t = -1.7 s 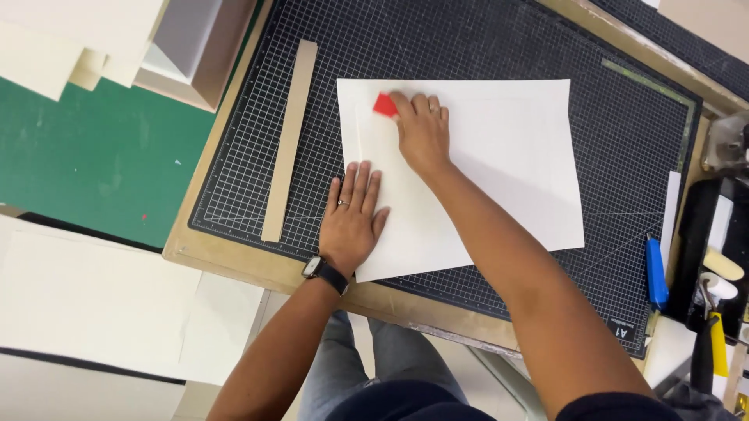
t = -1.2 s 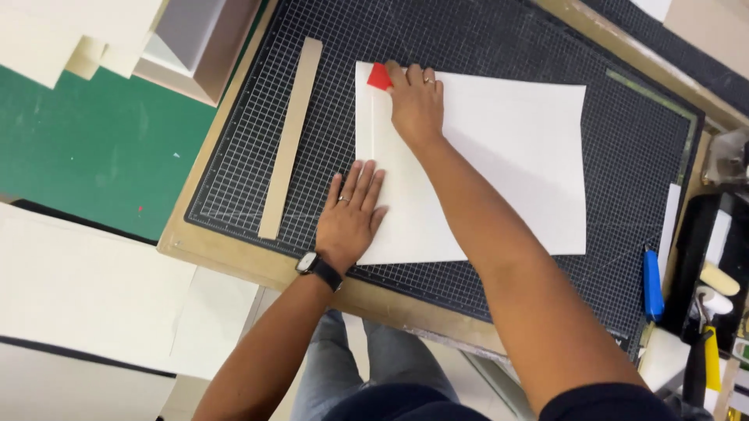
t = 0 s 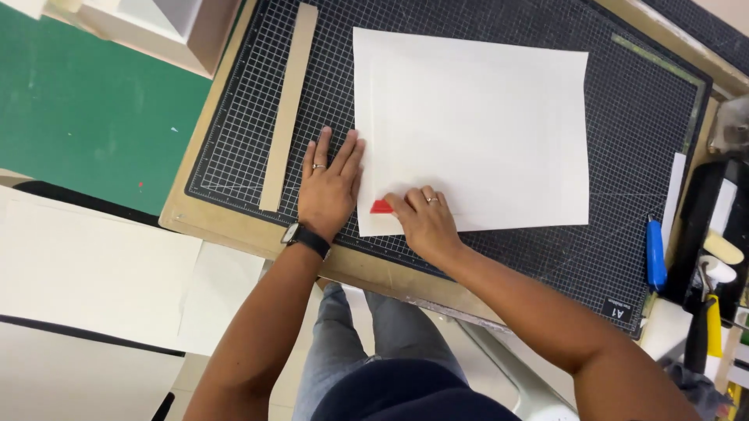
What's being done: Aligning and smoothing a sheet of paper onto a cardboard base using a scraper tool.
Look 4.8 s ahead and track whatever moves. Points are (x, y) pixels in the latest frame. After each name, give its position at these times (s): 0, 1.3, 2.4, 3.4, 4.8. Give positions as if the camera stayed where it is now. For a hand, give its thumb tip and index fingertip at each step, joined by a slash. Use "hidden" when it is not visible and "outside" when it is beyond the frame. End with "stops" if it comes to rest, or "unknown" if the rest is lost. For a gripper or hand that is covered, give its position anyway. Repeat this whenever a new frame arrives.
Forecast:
red plastic scraper: (383, 207) (382, 220) (402, 68) (396, 79) (400, 205)
right hand: (397, 211)/(387, 198) (395, 221)/(386, 212) (416, 81)/(413, 63) (410, 92)/(407, 73) (411, 211)/(407, 198)

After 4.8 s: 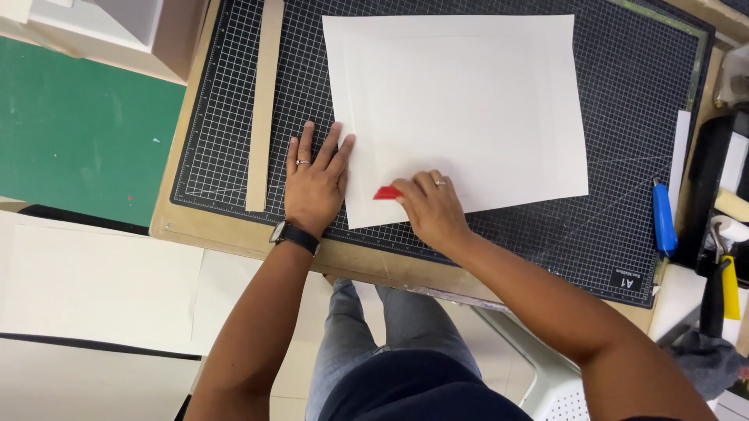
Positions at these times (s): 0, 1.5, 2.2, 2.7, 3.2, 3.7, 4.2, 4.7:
red plastic scraper: (387, 193) (388, 188) (356, 197) (451, 159) (472, 147) (588, 160) (552, 172) (554, 175)
left hand: (344, 165)/(353, 138) (382, 145)/(391, 118) (385, 148)/(388, 118) (369, 123)/(384, 121) (363, 125)/(381, 118) (421, 131)/(418, 109) (525, 173)/(530, 123) (528, 172)/(536, 123)
right hand: (399, 198)/(394, 185) (401, 197)/(393, 182) (369, 208)/(364, 188) (457, 185)/(457, 155) (477, 170)/(482, 157) (580, 173)/(618, 146) (564, 176)/(557, 167) (569, 175)/(558, 169)

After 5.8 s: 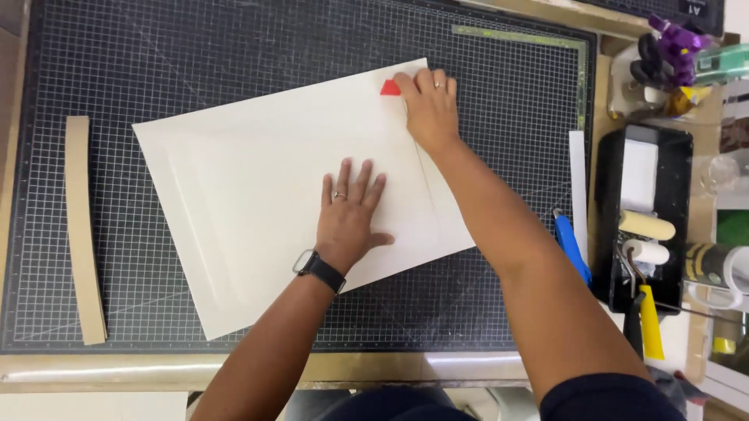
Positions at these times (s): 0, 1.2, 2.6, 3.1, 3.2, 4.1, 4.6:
red plastic scraper: (392, 88) (395, 85) (379, 85) (347, 97) (314, 103) (375, 96) (386, 218)
left hand: (393, 237)/(382, 174) (392, 238)/(379, 177) (392, 239)/(379, 175) (395, 237)/(380, 183) (389, 235)/(376, 190) (274, 226)/(253, 186) (255, 216)/(262, 196)
right hand: (423, 96)/(400, 81) (401, 105)/(408, 74) (394, 86)/(378, 75) (356, 116)/(353, 80) (326, 121)/(315, 81) (385, 116)/(386, 80) (390, 238)/(397, 211)

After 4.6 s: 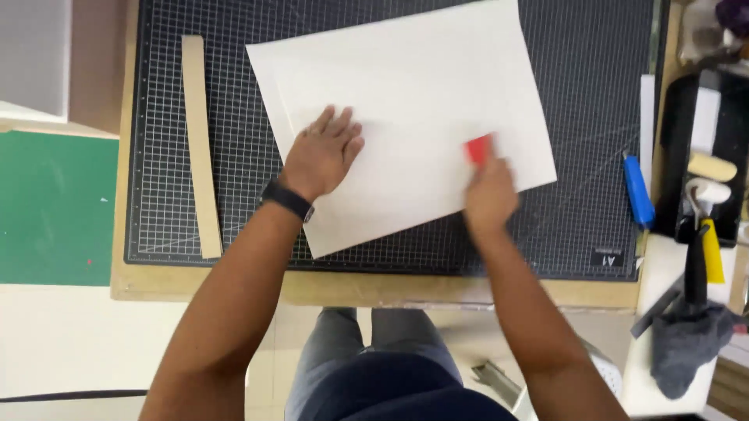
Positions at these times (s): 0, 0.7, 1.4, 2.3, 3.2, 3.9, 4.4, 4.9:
red plastic scraper: (479, 150) (326, 237) (318, 234) (315, 234) (316, 231) (341, 231) (515, 181) (506, 165)
left hand: (363, 142)/(359, 127) (364, 138)/(356, 131) (351, 159)/(356, 129) (338, 187)/(358, 128) (337, 185)/(358, 127) (335, 189)/(358, 130) (332, 189)/(353, 133) (484, 176)/(476, 123)
right hand: (482, 169)/(492, 142) (341, 250)/(315, 225) (346, 241)/(315, 224) (358, 225)/(321, 223) (345, 216)/(324, 222) (366, 226)/(344, 221) (530, 177)/(523, 175) (517, 169)/(511, 158)

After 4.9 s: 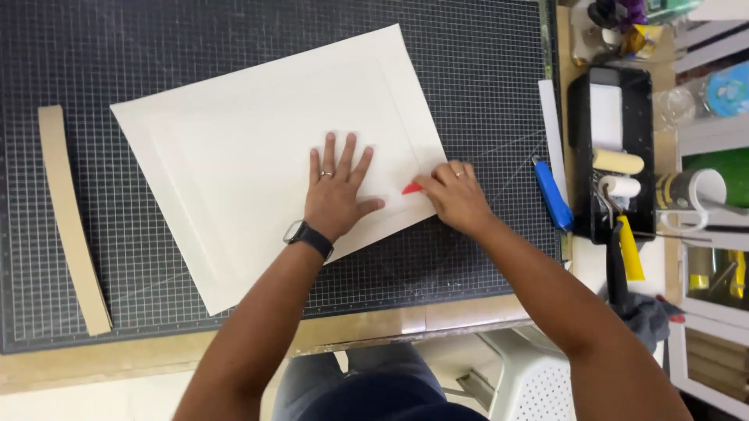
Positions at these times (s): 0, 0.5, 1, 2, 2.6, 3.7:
red plastic scraper: (412, 187) (362, 60) (422, 211) (427, 189) (416, 189) (200, 107)
left hand: (385, 203)/(369, 152) (382, 201)/(369, 145) (386, 203)/(370, 152) (319, 202)/(322, 169) (301, 201)/(309, 170) (271, 210)/(270, 184)
right hand: (423, 190)/(416, 180) (377, 62)/(368, 53) (433, 211)/(428, 203) (428, 204)/(441, 177) (417, 207)/(429, 177) (220, 127)/(195, 96)

